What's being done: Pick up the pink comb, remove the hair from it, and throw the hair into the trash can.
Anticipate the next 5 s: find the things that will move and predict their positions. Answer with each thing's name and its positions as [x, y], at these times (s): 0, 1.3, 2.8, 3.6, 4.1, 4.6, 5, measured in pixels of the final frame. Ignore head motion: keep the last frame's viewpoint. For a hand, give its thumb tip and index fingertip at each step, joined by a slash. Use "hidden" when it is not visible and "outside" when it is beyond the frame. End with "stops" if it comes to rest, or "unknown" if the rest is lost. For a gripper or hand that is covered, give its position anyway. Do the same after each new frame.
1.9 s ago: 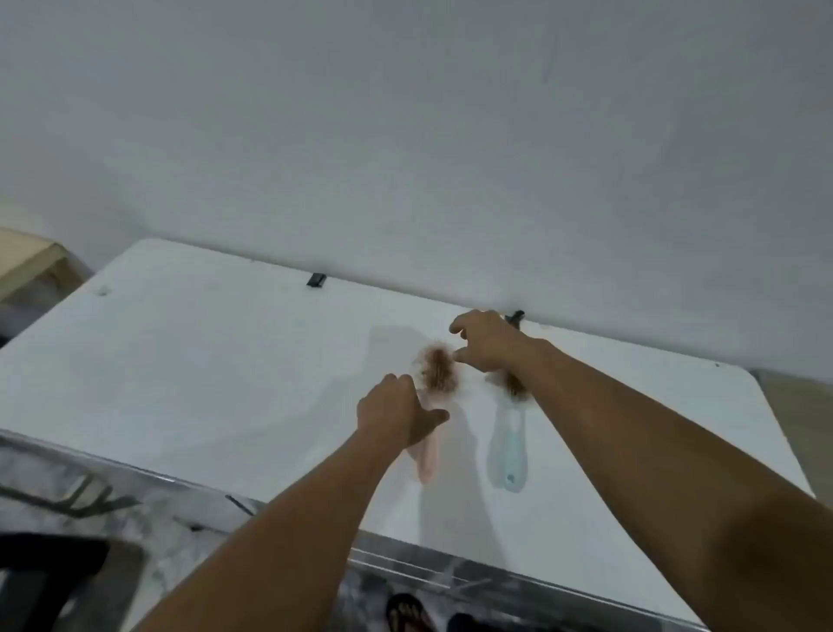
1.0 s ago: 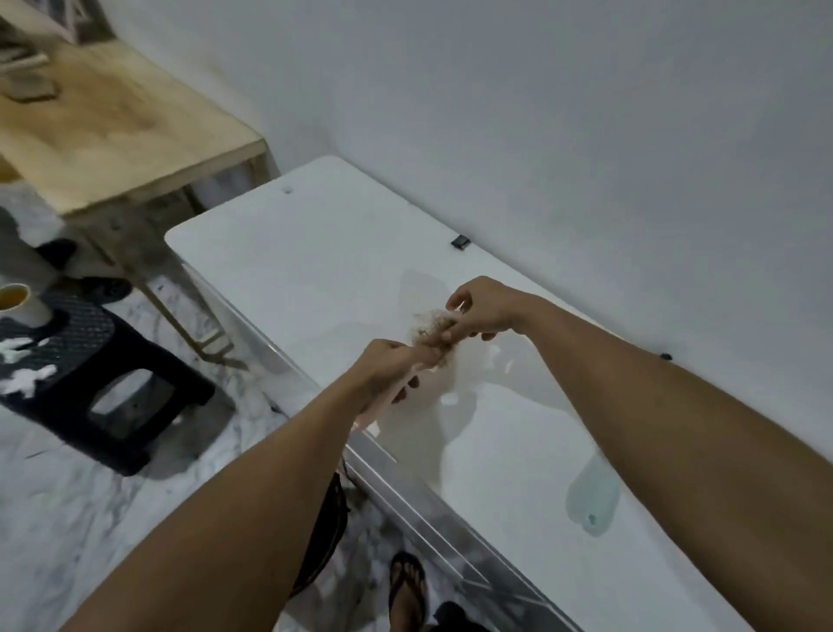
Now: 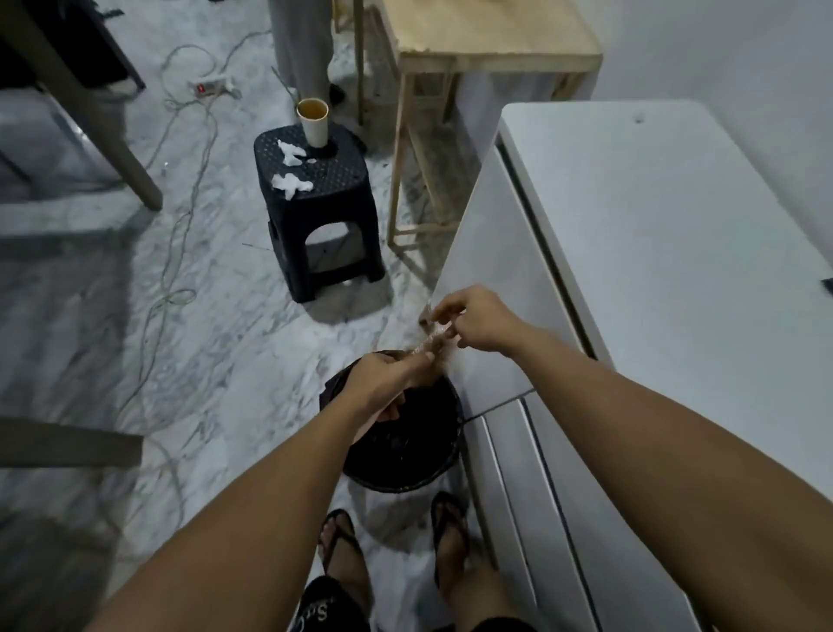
pink hairbrush comb: [401, 378] [373, 430] [358, 413] [363, 403] [352, 399] [365, 388] [354, 390]
clump of brown hair: [435, 347] [390, 415] [382, 402] [384, 400] [384, 406] [387, 405] [395, 393]
left hand: [437, 351]/[423, 378] [389, 420]/[379, 438] [388, 402]/[361, 426] [382, 391]/[365, 417] [368, 385]/[354, 413] [382, 374]/[367, 401] [370, 378]/[362, 404]
right hand: [462, 323]/[434, 320] [401, 405]/[396, 399] [404, 390]/[400, 387] [398, 390]/[396, 385] [406, 408]/[399, 379] [390, 393]/[386, 400] [417, 398]/[416, 406]

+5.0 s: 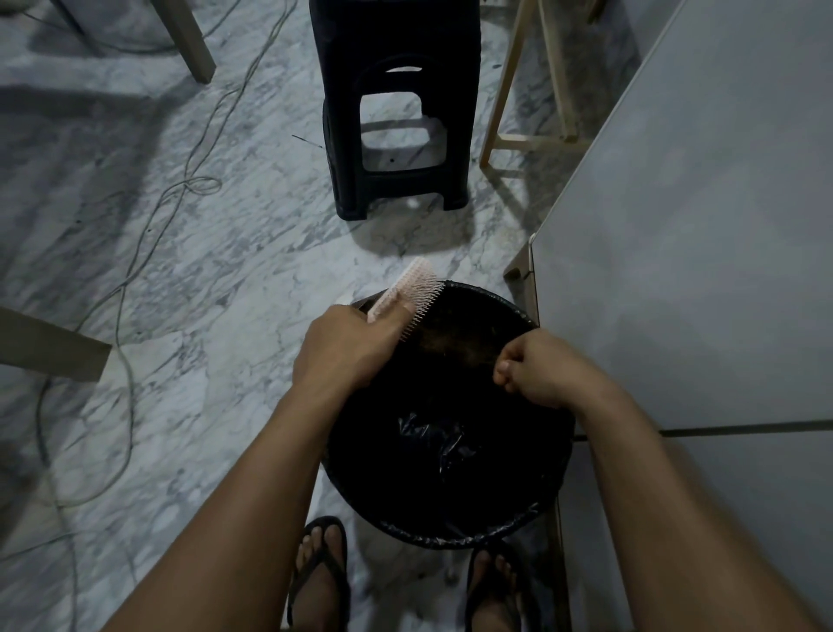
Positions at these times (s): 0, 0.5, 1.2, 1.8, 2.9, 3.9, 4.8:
pink hairbrush comb: [375, 317] [405, 335] [393, 331] [372, 316] [398, 326] [401, 335] [402, 347]
clump of brown hair: [458, 349] [431, 371] [479, 370] [474, 360] hidden hidden hidden
left hand: [413, 298]/[386, 350] [436, 321]/[422, 359] [440, 309]/[402, 359] [415, 288]/[377, 347] [430, 303]/[402, 359] [410, 338]/[420, 360] [413, 340]/[416, 366]
right hand: [499, 369]/[495, 384] [444, 353]/[436, 359] [478, 342]/[471, 356] [488, 369]/[479, 366] [457, 369]/[448, 343] [437, 341]/[447, 291] [426, 345]/[418, 312]

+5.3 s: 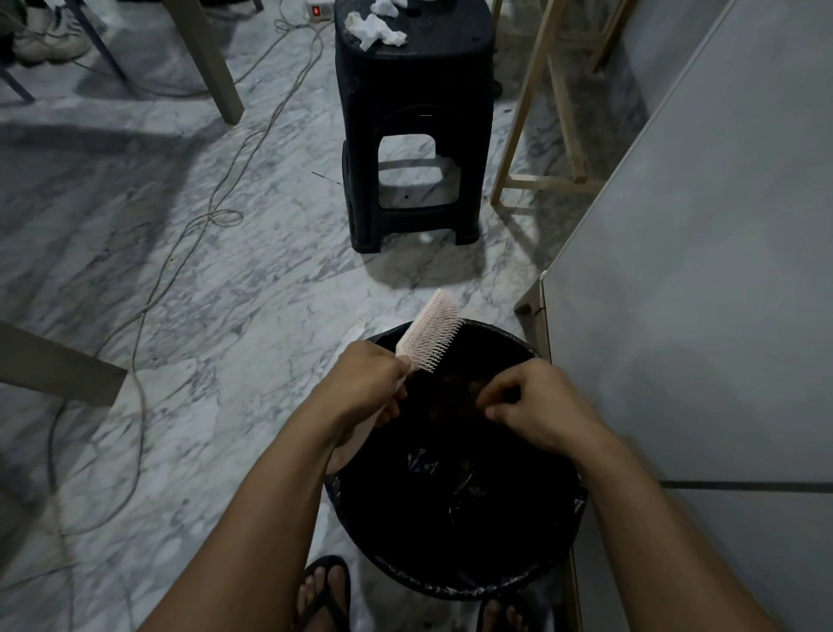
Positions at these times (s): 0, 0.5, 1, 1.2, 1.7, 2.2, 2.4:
pink hairbrush comb: [396, 371] [424, 374] [391, 344] [404, 363] [422, 408] [413, 431] [422, 448]
left hand: [405, 358]/[412, 384] [441, 359]/[443, 375] [398, 328]/[402, 344] [414, 344]/[418, 363] [433, 394]/[433, 429] [427, 439]/[420, 446] [430, 466]/[426, 467]
right hand: [484, 413]/[475, 403] [465, 363]/[483, 334] [498, 408]/[479, 400] [495, 382]/[487, 356] [470, 364]/[472, 338] [504, 363]/[504, 352] [483, 397]/[479, 382]

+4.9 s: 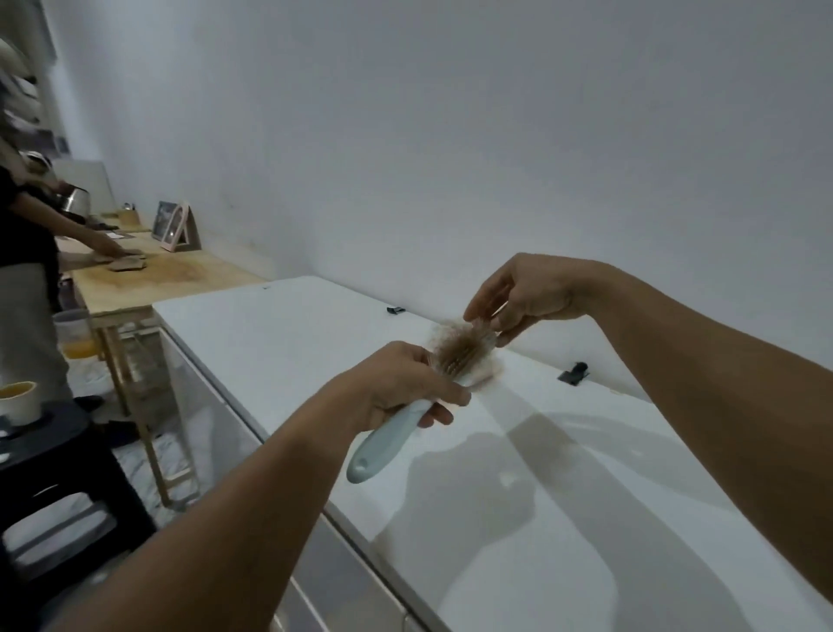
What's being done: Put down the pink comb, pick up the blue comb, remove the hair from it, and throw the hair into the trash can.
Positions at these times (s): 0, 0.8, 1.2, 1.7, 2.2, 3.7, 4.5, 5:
light blue hairbrush comb: [419, 404] [25, 568] outside outside outside outside outside outside
clump of brown hair: [462, 353] [79, 487] [33, 605] outside outside outside outside outside
left hand: [463, 406]/[448, 388] [78, 495]/[97, 509] [19, 620]/outside outside outside outside outside outside
right hand: [503, 327]/[473, 323] [84, 462]/[54, 475] [50, 562]/[39, 555] [130, 603]/[127, 606] outside outside outside outside

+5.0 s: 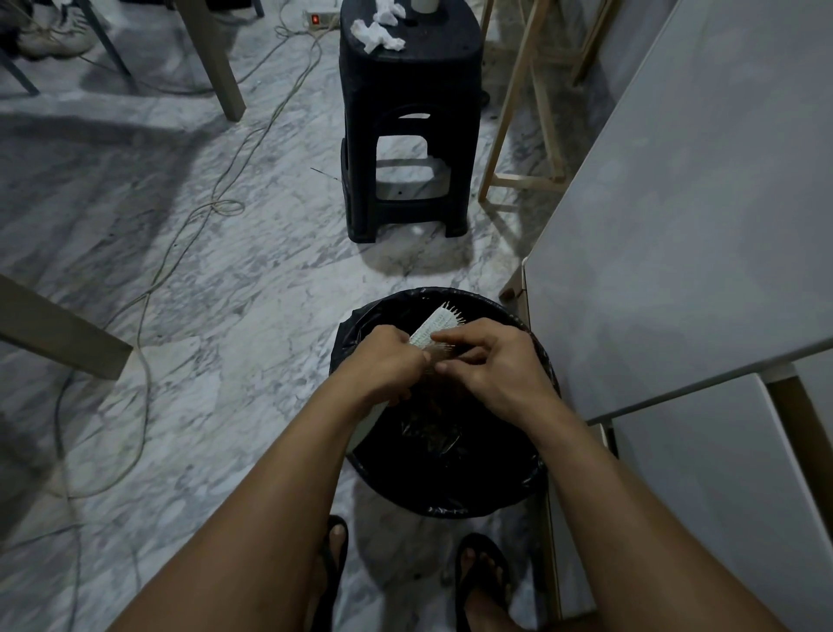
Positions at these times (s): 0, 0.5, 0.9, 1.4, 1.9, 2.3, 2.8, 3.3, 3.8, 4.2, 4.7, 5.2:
light blue hairbrush comb: [409, 352] [415, 358] [414, 359] [405, 347] [423, 346] [404, 330] [412, 351] [396, 330] [391, 330] [423, 353] [422, 362] [409, 351]
clump of brown hair: [440, 367] [456, 361] [444, 360] [448, 347] [451, 358] [464, 377] [441, 372] [475, 381] [463, 370] [430, 384] [418, 413] [418, 413]
left hand: [423, 358]/[418, 369] [426, 359]/[428, 368] [423, 348]/[450, 338] [425, 308]/[435, 314] [433, 328]/[461, 310] [411, 304]/[426, 288] [416, 343]/[447, 312] [396, 325]/[411, 307] [389, 324]/[394, 308] [433, 354]/[440, 346] [428, 355]/[437, 346] [411, 345]/[421, 337]
right hand: [436, 365]/[432, 334] [465, 342]/[455, 333] [441, 348]/[444, 329] [448, 366]/[440, 363] [445, 335]/[470, 298] [476, 331]/[478, 361] [428, 346]/[438, 354] [480, 352]/[485, 369] [467, 368]/[468, 365] [445, 352]/[453, 349] [508, 324]/[512, 333] [502, 319]/[516, 325]

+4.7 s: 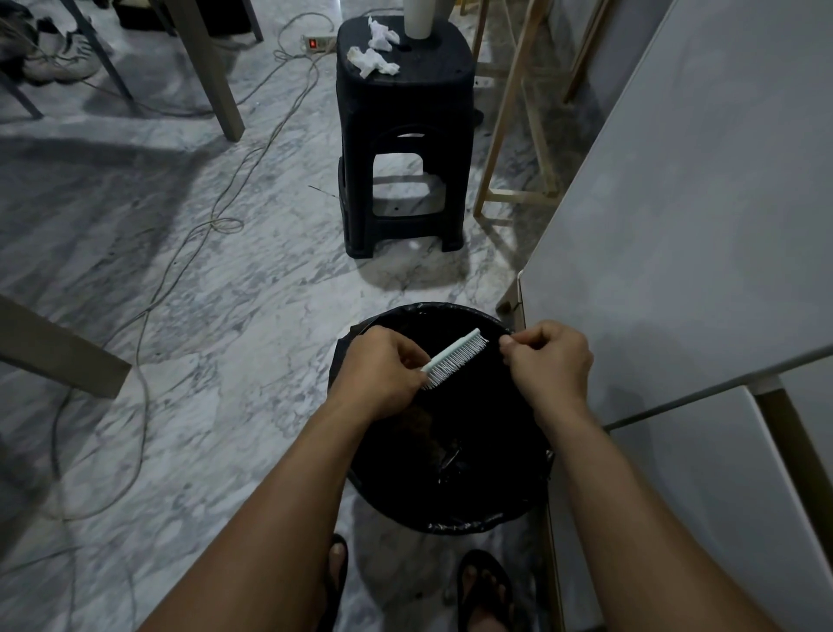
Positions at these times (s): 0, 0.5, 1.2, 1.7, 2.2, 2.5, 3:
light blue hairbrush comb: [419, 378] [406, 367] [413, 381] [406, 401] [542, 113] hidden hidden
left hand: [426, 370]/[434, 361] [409, 361]/[418, 353] [417, 368]/[422, 363] [414, 389]/[414, 373] [599, 175]/[546, 113] unknown
right hand: [503, 339]/[507, 348] [498, 334]/[511, 340] [453, 361]/[456, 313] [484, 330]/[476, 313] outside unknown

